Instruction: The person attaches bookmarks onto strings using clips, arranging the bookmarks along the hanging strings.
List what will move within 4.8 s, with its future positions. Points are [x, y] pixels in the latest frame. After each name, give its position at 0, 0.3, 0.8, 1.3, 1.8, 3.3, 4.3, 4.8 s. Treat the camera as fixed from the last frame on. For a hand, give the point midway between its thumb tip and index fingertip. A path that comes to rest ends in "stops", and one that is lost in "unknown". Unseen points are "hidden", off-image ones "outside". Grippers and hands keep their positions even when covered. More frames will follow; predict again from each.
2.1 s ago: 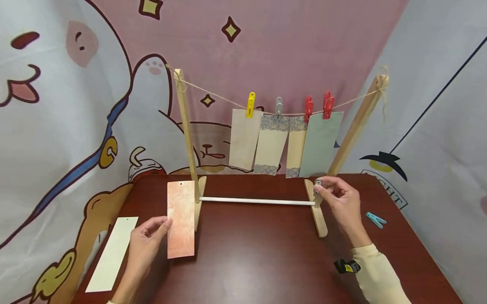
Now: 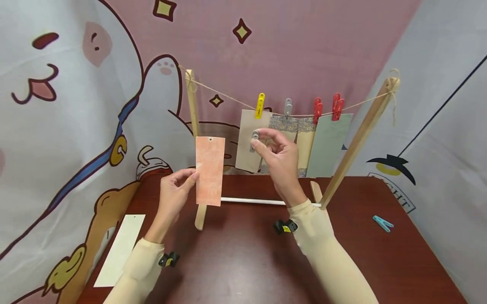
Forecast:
peach-orange bookmark: [209, 171] [213, 163] [216, 154] [219, 147] [221, 143] [229, 140] [230, 136] [230, 136]
gray clothespin: [254, 141] [249, 128] [244, 110] [240, 96] [236, 88] [232, 100] stops
left hand: [203, 173] [206, 166] [210, 156] [214, 149] [216, 145] [226, 143] [222, 162] [211, 180]
right hand: [260, 137] [255, 122] [248, 105] [243, 90] [240, 82] [237, 94] [258, 122] [273, 140]

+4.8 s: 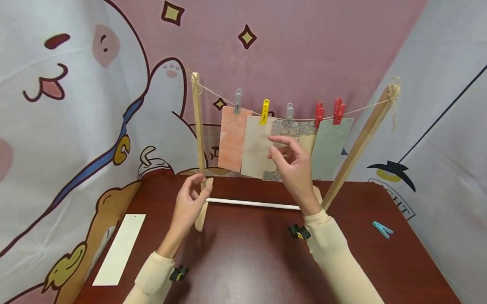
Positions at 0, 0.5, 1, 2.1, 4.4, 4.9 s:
left hand: [213, 181] [203, 194] [193, 206] [156, 231] unknown
right hand: [276, 143] [285, 157] [296, 167] [335, 199] [394, 228] [395, 237]

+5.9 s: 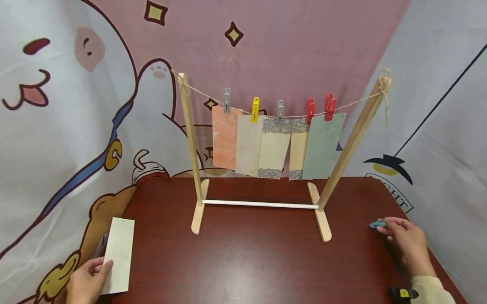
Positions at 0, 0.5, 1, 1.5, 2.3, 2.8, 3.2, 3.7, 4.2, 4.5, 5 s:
pale cream-green bookmark: [119, 254] [121, 252] [130, 244] [144, 230] [157, 214] [165, 202] [171, 193] [181, 182] [187, 171] [190, 165] [196, 154]
light blue clothespin: [378, 225] [380, 215] [380, 212] [373, 203] [355, 193] [337, 186] [322, 182] [297, 174] [274, 157] [265, 149] [239, 123]
left hand: [110, 265] [113, 261] [122, 254] [136, 239] [150, 223] [158, 211] [164, 203] [174, 191] [182, 180] [184, 174] [190, 164]
right hand: [391, 219] [397, 213] [393, 210] [386, 202] [367, 191] [349, 182] [333, 178] [309, 168] [285, 151] [276, 142] [253, 114]

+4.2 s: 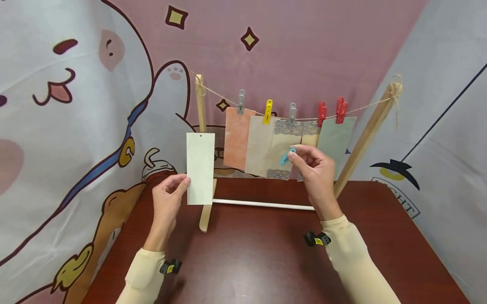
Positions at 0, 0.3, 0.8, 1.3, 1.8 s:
pale cream-green bookmark: [200, 169] [203, 163] [210, 153] [211, 145] hidden
light blue clothespin: [287, 157] [279, 149] [258, 123] [244, 106] hidden
left hand: [193, 178] [196, 173] [202, 163] [204, 155] unknown
right hand: [296, 152] [287, 143] [267, 115] [251, 99] unknown

